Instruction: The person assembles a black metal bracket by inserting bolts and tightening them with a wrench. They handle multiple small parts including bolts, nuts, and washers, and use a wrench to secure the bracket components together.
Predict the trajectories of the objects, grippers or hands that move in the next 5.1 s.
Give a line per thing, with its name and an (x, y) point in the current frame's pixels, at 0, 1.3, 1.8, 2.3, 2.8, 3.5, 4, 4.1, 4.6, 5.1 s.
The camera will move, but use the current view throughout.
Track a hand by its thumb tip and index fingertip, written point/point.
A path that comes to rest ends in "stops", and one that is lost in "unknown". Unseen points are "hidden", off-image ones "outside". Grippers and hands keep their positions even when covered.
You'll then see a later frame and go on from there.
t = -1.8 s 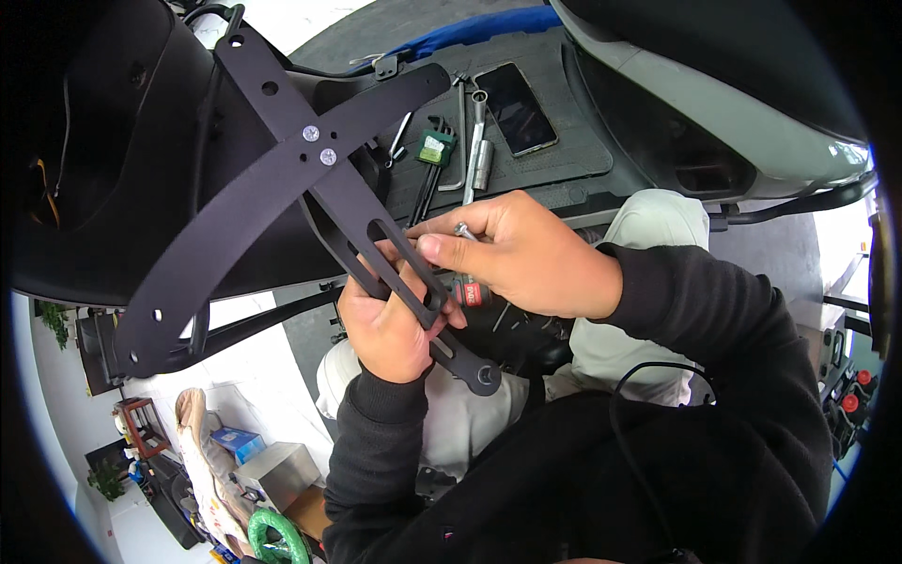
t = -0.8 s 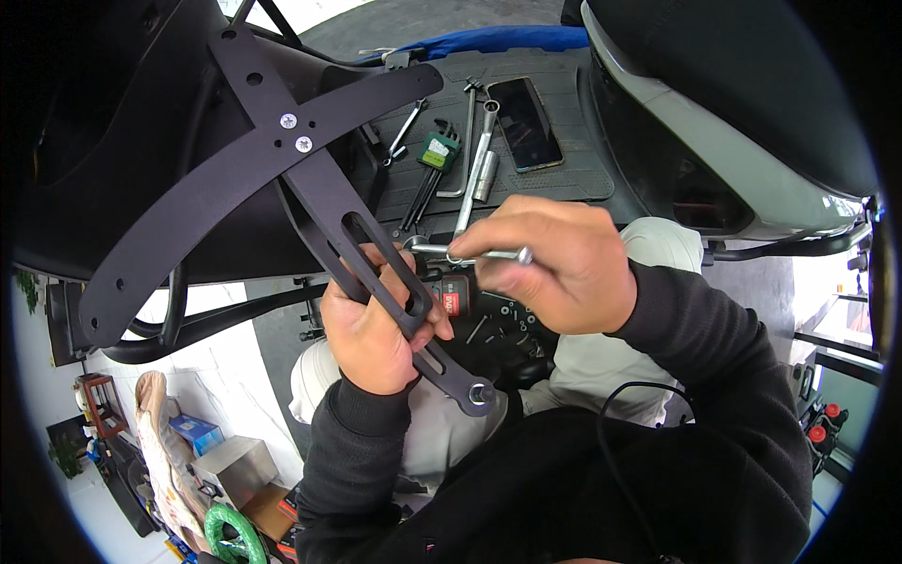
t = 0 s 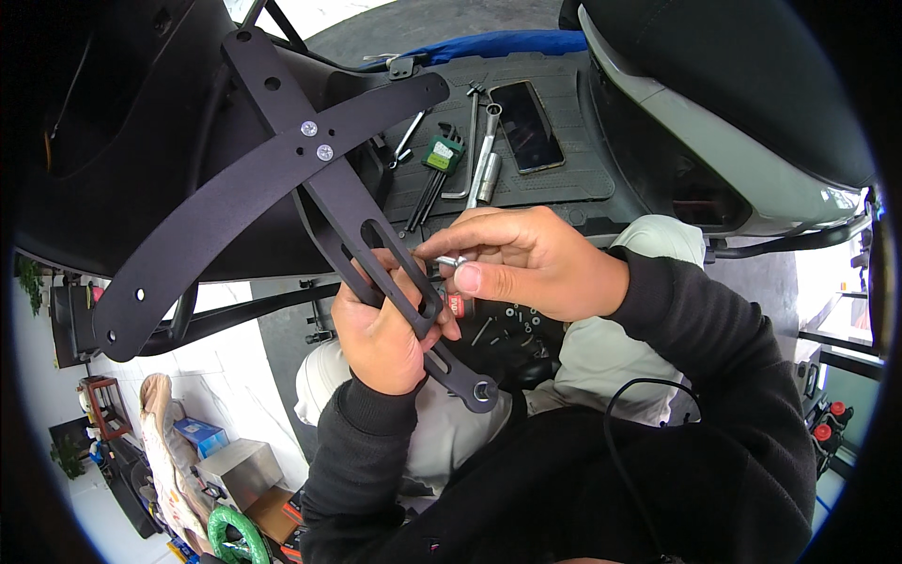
black cross-shaped metal bracket: (328, 173) (373, 173) (385, 170) (402, 175) (392, 178) (414, 177) (458, 204) (466, 208) (462, 209) (410, 191)
long silver bolt with washer: (451, 262) (447, 240) (452, 234) (438, 243) (443, 273) (392, 253) (426, 269) (427, 281) (423, 281) (398, 273)
left hand: (407, 260)/(418, 269) (412, 264)/(434, 268) (427, 263)/(443, 266) (446, 273)/(458, 271) (431, 274)/(456, 284) (435, 262)/(441, 259) (412, 293)/(472, 284) (385, 292)/(469, 285) (373, 280)/(469, 289) (356, 285)/(449, 296)
right hand: (460, 279)/(419, 254) (506, 221)/(461, 229) (504, 222)/(460, 220) (454, 241)/(441, 236) (455, 250)/(444, 228) (467, 226)/(453, 218) (456, 283)/(449, 253) (453, 295)/(449, 268) (449, 297)/(440, 271) (439, 298)/(418, 265)

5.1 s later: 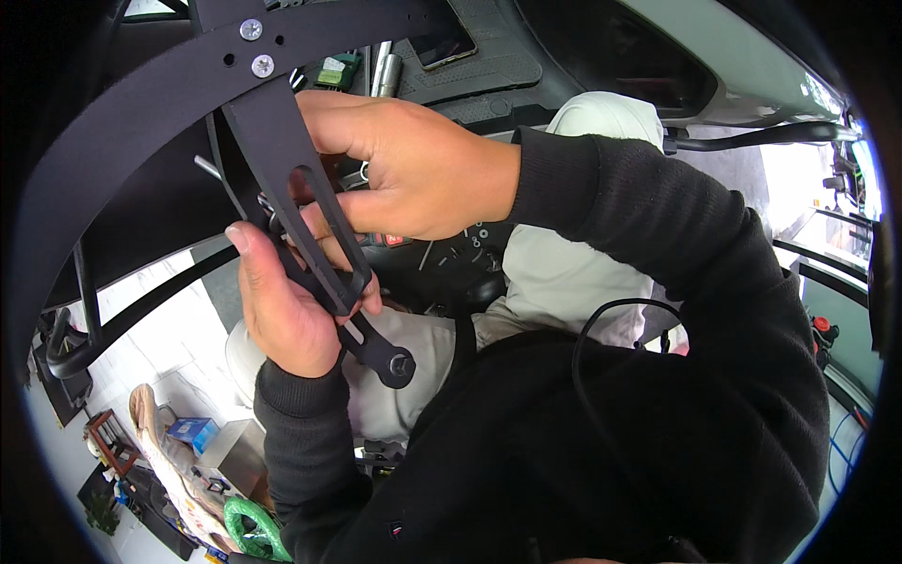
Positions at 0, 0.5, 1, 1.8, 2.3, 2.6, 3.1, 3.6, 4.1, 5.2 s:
black cross-shaped metal bracket: (262, 110) (245, 118) (253, 131) (303, 132) (238, 153) (266, 128) (255, 126) (262, 122) (276, 116) (245, 145)
long silver bolt with washer: (262, 204) (285, 216) (296, 230) (287, 217) (299, 250) (274, 230) (274, 226) (266, 218) (292, 231) (234, 204)
left hand: (219, 231)/(337, 217) (212, 243)/(323, 208) (230, 240)/(313, 189) (259, 239)/(321, 195) (190, 273)/(296, 196) (207, 237)/(281, 166) (201, 244)/(313, 209) (215, 231)/(278, 168) (236, 220)/(281, 159) (260, 212)/(221, 166)
right hand: (316, 221)/(285, 190) (333, 222)/(303, 198) (354, 234)/(331, 208) (345, 221)/(322, 209) (359, 245)/(344, 233) (355, 224)/(338, 221) (354, 217)/(320, 162) (353, 239)/(312, 203) (347, 221)/(320, 195) (346, 256)/(315, 240)

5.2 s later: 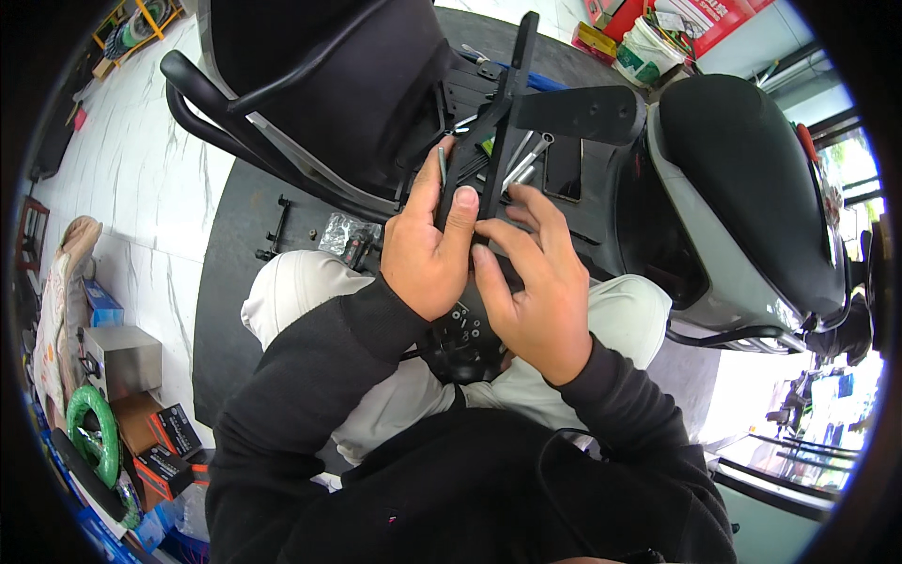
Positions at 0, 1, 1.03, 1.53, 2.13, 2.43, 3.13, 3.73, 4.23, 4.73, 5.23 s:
black cross-shaped metal bracket: (496, 148) (530, 211) (528, 213) (521, 235) (520, 245) (525, 248) (513, 241) (528, 224) (537, 215) (569, 235) (601, 261)
long silver bolt with washer: (443, 166) (505, 242) (505, 241) (490, 274) (490, 292) (480, 324) (495, 317) (501, 301) (502, 301) (504, 300) (519, 321)
left hand: (471, 188)/(447, 137) (494, 279)/(493, 230) (494, 284)/(492, 231) (488, 311)/(481, 239) (488, 309)/(510, 260) (478, 301)/(499, 260) (491, 325)/(481, 288) (476, 279)/(484, 288) (501, 288)/(490, 260) (493, 292)/(497, 289) (527, 328)/(521, 313)
right hand: (485, 258)/(486, 233) (516, 228)/(490, 240) (512, 234)/(488, 246) (513, 250)/(489, 258) (512, 253)/(483, 261) (510, 258)/(475, 261) (500, 261)/(469, 287) (536, 239)/(491, 285) (547, 239)/(510, 297) (584, 238)/(558, 279) (631, 255)/(573, 293)

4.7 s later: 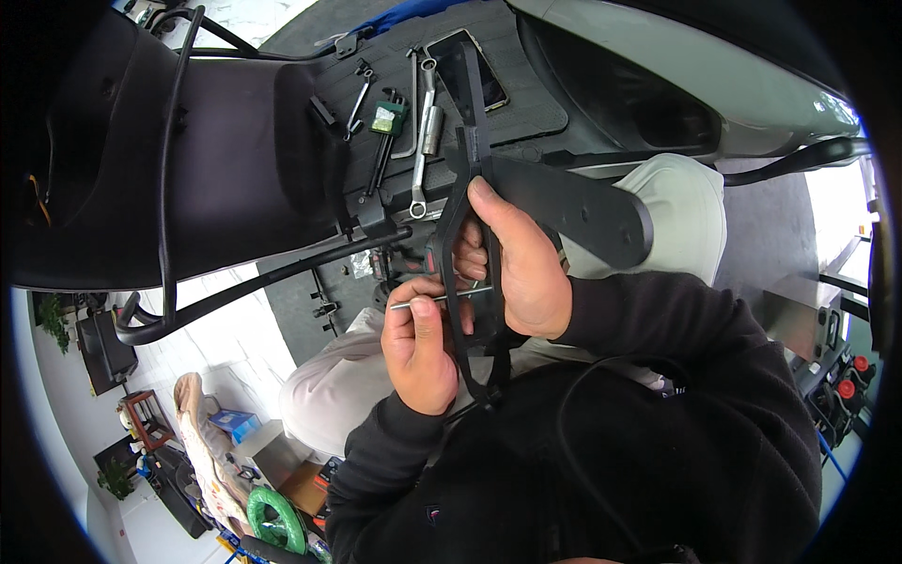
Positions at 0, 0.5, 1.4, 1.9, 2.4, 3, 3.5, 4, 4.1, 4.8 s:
black cross-shaped metal bracket: (469, 183) (508, 202) (355, 210) (360, 243) (386, 260) (412, 255) (444, 281) stops
long silver bolt with washer: (444, 298) (456, 321) (349, 290) (406, 314) (426, 324) (425, 322) (438, 355) (436, 348) (438, 348) (444, 325)
left hand: (421, 302)/(436, 288) (464, 327)/(458, 309) (321, 297)/(350, 282) (351, 303)/(380, 287) (386, 310)/(407, 289) (428, 337)/(421, 310) (440, 366)/(443, 344) (434, 358)/(431, 348) (436, 358)/(431, 349) (443, 338)/(433, 350)
right hand: (478, 182)/(484, 244) (530, 177)/(500, 258) (400, 236)/(358, 242) (420, 335)/(380, 300) (436, 336)/(414, 325) (432, 322)/(429, 320) (446, 353)/(438, 348) (446, 333)/(434, 338) (447, 333)/(437, 337) (458, 326)/(431, 326)

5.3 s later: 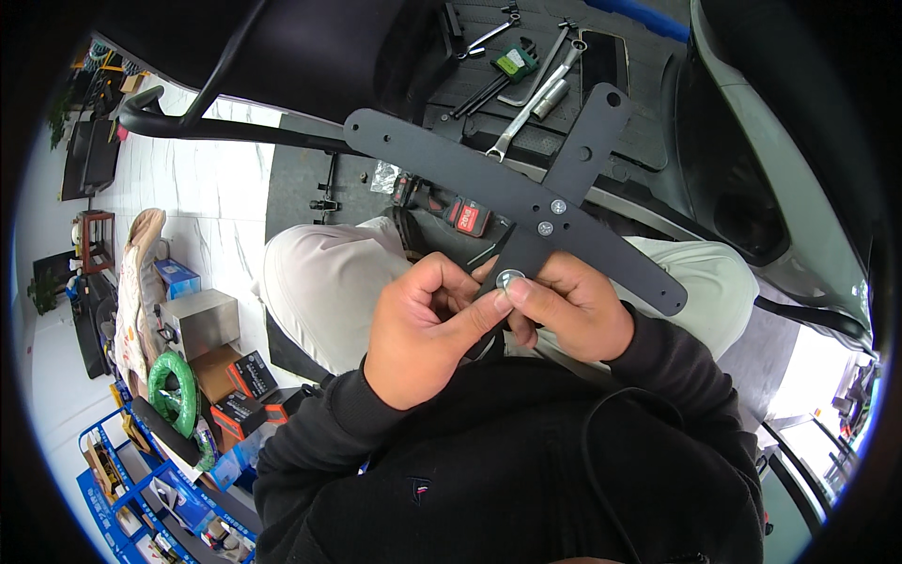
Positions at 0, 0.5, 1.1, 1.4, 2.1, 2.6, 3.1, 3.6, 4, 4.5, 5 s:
black cross-shaped metal bracket: (534, 241) (541, 237) (560, 174) (531, 188) (514, 218) (558, 182) (570, 153) (572, 183) (569, 152) outside (531, 5)
long silver bolt with washer: (509, 281) (514, 280) (542, 213) (537, 226) (513, 250) (516, 221) (518, 214) (511, 244) (509, 215) (511, 22) (447, 30)
left hand: (500, 302)/(473, 304) (508, 296)/(482, 301) (542, 235)/(523, 226) (534, 245)/(519, 238) (453, 237)/(471, 237) (494, 221)/(538, 204) (493, 213)/(527, 176) (485, 244)/(521, 196) (491, 211)/(523, 169) outside/(540, 1) (488, 37)/(508, 57)
right hand: (511, 285)/(481, 283) (529, 268)/(484, 268) (549, 218)/(530, 182) (539, 241)/(511, 201) (513, 254)/(496, 244) (581, 221)/(542, 194) (598, 217)/(543, 182) (607, 249)/(536, 215) (605, 220)/(545, 222) (615, 31)/(565, 49) (558, 38)/(500, 43)

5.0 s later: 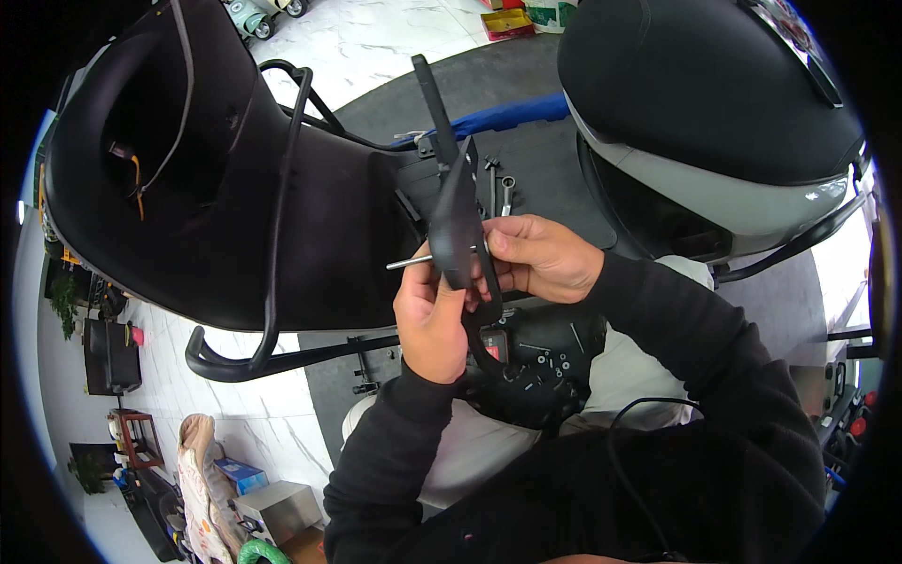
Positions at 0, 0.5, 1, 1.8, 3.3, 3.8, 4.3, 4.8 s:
black cross-shaped metal bracket: (462, 211) (426, 240) (426, 244) (448, 239) (449, 204) (448, 202) (444, 200) (439, 216)
long silver bolt with washer: (419, 259) (456, 286) (464, 287) (478, 276) (447, 260) (446, 269) stops
left hand: (448, 257)/(465, 259) (422, 269)/(461, 269) (428, 275)/(467, 270) (440, 268)/(465, 276) (412, 244)/(453, 249) (416, 246)/(444, 251) (416, 251)/(445, 255) (409, 240)/(444, 261)
right hand: (491, 233)/(456, 247) (461, 299)/(455, 277) (471, 303)/(465, 284) (483, 288)/(468, 273) (484, 241)/(477, 247) (487, 256)/(465, 257) (483, 264)/(469, 256) (488, 261)/(479, 254)

